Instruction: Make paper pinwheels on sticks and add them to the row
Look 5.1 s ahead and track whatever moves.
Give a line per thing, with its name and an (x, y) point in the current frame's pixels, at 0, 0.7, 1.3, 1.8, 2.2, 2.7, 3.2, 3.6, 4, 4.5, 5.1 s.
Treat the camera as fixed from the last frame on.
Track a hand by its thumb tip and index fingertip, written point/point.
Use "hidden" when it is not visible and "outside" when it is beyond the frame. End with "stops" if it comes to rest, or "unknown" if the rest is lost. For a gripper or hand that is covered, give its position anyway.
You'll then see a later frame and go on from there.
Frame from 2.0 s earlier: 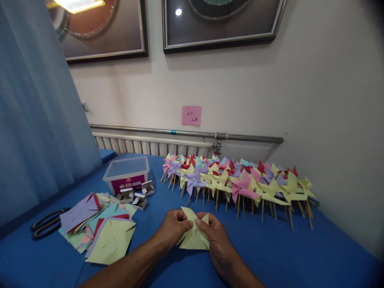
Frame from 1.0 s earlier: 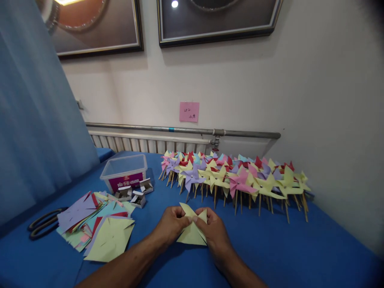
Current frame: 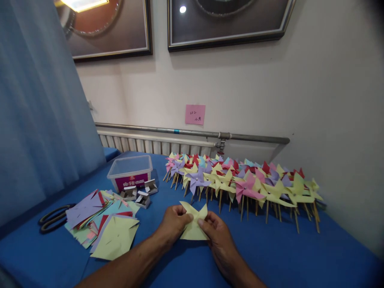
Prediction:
left hand: (196, 215)/(189, 218) (199, 218)/(194, 222) (190, 208)/(183, 210) (194, 212)/(189, 212) (194, 213)/(190, 214) (198, 218)/(197, 219) (199, 222)/(198, 223) (200, 226)/(197, 218) (197, 225)/(198, 218) (197, 225)/(197, 217) (202, 223)/(197, 215)
right hand: (197, 218)/(196, 214) (196, 218)/(200, 215) (195, 233)/(193, 217) (197, 218)/(196, 228) (198, 219)/(202, 229) (196, 218)/(199, 212) (196, 220)/(194, 216) (197, 218)/(197, 216) (199, 215)/(196, 214) (197, 216)/(195, 215) (196, 218)/(195, 214)

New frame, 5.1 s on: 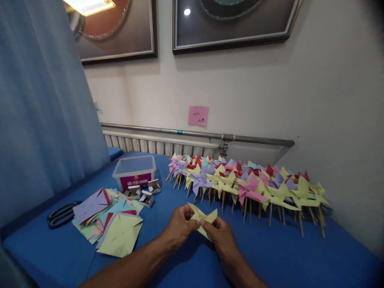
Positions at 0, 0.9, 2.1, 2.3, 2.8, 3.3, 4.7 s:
pale yellow paper pinwheel: (203, 220) (201, 219) (201, 221) (201, 220) (200, 220) (201, 220) (216, 211)
left hand: (205, 224)/(200, 216) (146, 196)/(147, 200) (146, 199)/(147, 202) (146, 195)/(147, 200) (144, 195)/(146, 200) (143, 192)/(141, 199) (187, 221)/(192, 223)
right hand: (200, 218)/(198, 214) (201, 216)/(198, 215) (201, 217)/(197, 216) (201, 217)/(197, 215) (200, 216)/(197, 216) (201, 217)/(198, 216) (216, 210)/(215, 211)

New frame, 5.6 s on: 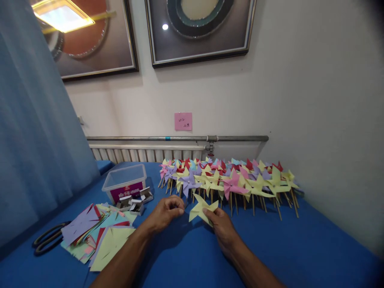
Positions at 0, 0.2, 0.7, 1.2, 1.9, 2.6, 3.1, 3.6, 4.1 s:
small metal pin: (182, 210) (194, 215) (194, 214) (194, 216) hidden hidden hidden hidden hidden
left hand: (184, 213)/(183, 215) (196, 218)/(195, 218) (194, 213)/(193, 216) (194, 214)/(192, 219) (193, 214)/(191, 218) (192, 214)/(191, 218) (191, 215)/(190, 218) (191, 214)/(191, 219) (190, 210)/(190, 212)
right hand: (201, 208)/(201, 207) (197, 209)/(197, 209) (196, 210)/(194, 210) (195, 211)/(193, 211) (195, 211)/(193, 211) (194, 212)/(196, 212) (194, 213)/(195, 213) (194, 213)/(195, 213) (196, 210)/(196, 210)

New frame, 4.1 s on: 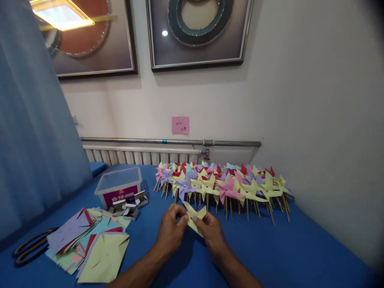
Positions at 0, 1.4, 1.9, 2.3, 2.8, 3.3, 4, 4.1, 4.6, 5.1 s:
pale yellow paper pinwheel: (194, 217) (188, 224) (183, 232) (183, 231) (195, 218) (196, 217) (193, 221) stops
thin wooden stick: hidden hidden hidden hidden (166, 197) (176, 211) (173, 242) (173, 242) (176, 240) hidden
left hand: (185, 215)/(185, 217) (168, 195)/(169, 196) unknown
right hand: (191, 215)/(192, 214) (188, 222)/(189, 221) (184, 232)/(184, 229) (184, 230)/(186, 228) (195, 217)/(194, 214) (196, 215)/(197, 213) (194, 219)/(193, 216) stops

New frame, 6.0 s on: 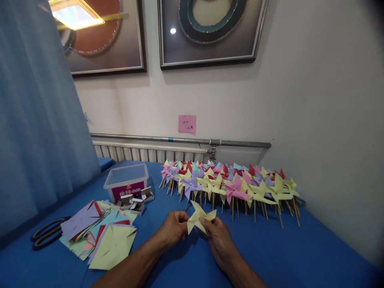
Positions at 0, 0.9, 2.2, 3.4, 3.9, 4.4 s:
pale yellow paper pinwheel: (200, 218) (200, 217) (201, 216) (192, 203) (189, 201) (191, 200)
thin wooden stick: hidden hidden (185, 242) (187, 230) (188, 227) (192, 223)
left hand: (198, 223)/(190, 227) (197, 224)/(190, 228) (203, 225)/(192, 229) (194, 215)/(188, 219) (192, 211)/(187, 216) (194, 215)/(189, 216)

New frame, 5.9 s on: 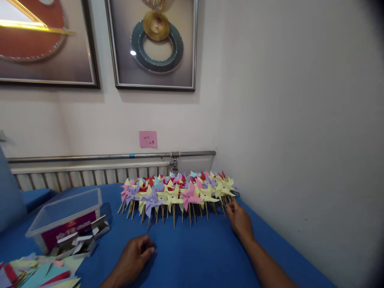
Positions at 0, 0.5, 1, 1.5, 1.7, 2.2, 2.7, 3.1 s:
pale yellow paper pinwheel: (224, 187) (221, 189) (221, 190) (220, 190) (221, 190) (221, 191) (222, 192) (217, 192)
thin wooden stick: (227, 203) (225, 205) (224, 206) (223, 206) (224, 206) (224, 207) (225, 207) (219, 211)
right hand: (228, 205)/(227, 208) (225, 209)/(224, 211) (225, 210)/(224, 212) (225, 209)/(225, 213) (226, 210)/(225, 213) (225, 211)/(224, 212) (227, 207)/(227, 211) (172, 242)/(174, 249)

